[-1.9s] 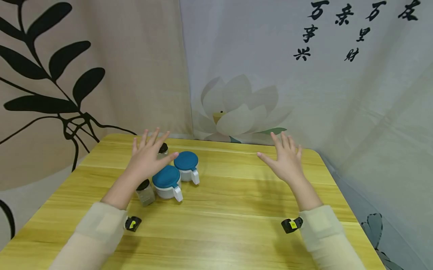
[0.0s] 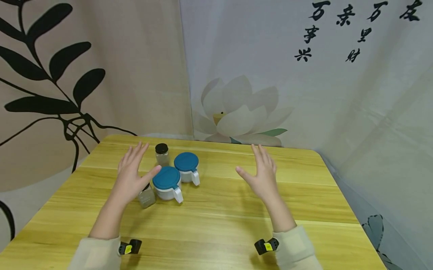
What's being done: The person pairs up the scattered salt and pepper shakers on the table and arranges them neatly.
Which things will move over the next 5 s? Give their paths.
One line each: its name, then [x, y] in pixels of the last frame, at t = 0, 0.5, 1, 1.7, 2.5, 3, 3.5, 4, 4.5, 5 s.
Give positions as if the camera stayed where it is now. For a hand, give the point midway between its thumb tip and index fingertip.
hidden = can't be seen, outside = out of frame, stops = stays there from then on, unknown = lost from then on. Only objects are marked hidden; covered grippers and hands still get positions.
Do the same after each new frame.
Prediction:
left hand: [151, 155] [147, 159] [147, 164] [142, 169] [138, 173] [137, 175] [135, 178] [136, 180] stops
right hand: [240, 156] [233, 159] [225, 164] [213, 170] [202, 175] [196, 177] [190, 180] [183, 183] [178, 183] [173, 182]

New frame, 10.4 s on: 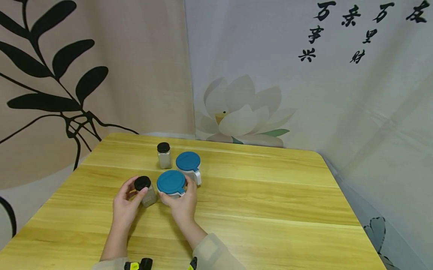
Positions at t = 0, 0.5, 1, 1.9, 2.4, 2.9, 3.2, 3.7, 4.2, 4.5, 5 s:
glass spice shaker with black cap: [145, 191] [145, 191] [146, 191] [145, 191] [145, 191] [145, 191] [146, 192] [146, 192] [149, 191] [153, 190] [162, 190]
white seasoning pot with blue lid: [171, 187] [172, 188] [172, 189] [172, 191] [171, 191] [171, 191] [175, 190] [180, 187] [188, 186] [193, 185] [201, 185]
left hand: [139, 182] [139, 183] [139, 182] [139, 183] [138, 183] [138, 183] [139, 183] [139, 183] [143, 181] [147, 181] [157, 181]
right hand: [168, 183] [169, 184] [169, 185] [169, 186] [169, 186] [168, 186] [171, 184] [177, 181] [186, 181] [191, 181] [199, 180]

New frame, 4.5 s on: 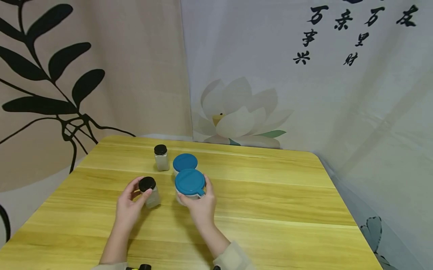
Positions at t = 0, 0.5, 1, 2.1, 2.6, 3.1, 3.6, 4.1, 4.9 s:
glass spice shaker with black cap: [150, 192] [158, 192] [169, 191] [191, 191] [204, 191] [214, 192] [223, 194] [231, 196] [240, 198]
white seasoning pot with blue lid: [190, 187] [198, 186] [207, 186] [229, 187] [240, 189] [250, 192] [261, 195] [270, 199] [282, 203]
left hand: [144, 183] [154, 183] [165, 183] [189, 183] [201, 183] [212, 184] [221, 186] [230, 189] [240, 191]
right hand: [188, 182] [196, 182] [205, 181] [227, 183] [237, 185] [247, 188] [258, 192] [268, 195] [280, 200]

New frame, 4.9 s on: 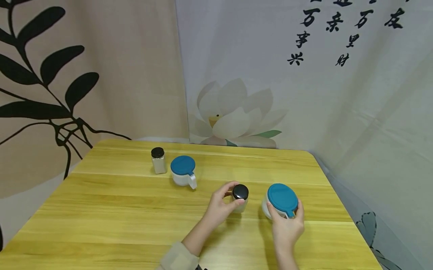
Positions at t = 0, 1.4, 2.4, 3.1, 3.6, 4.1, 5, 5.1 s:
glass spice shaker with black cap: [239, 199] [252, 203] [258, 206] stops
white seasoning pot with blue lid: [280, 202] [292, 208] [292, 210] stops
left hand: [239, 191] [251, 196] [259, 199] [260, 199] [262, 200] [261, 200] [259, 197] [258, 196]
right hand: [278, 199] [292, 205] stops

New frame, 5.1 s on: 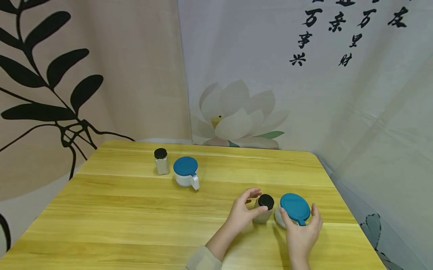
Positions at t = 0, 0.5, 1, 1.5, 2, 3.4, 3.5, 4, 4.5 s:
left hand: [260, 197] [259, 197] [252, 195] [241, 191] [227, 188] [194, 175] [192, 175] [182, 170] [171, 167]
right hand: [293, 206] [293, 204] [291, 202] [285, 197] [277, 190] [253, 176] [251, 176] [236, 175] [225, 175]

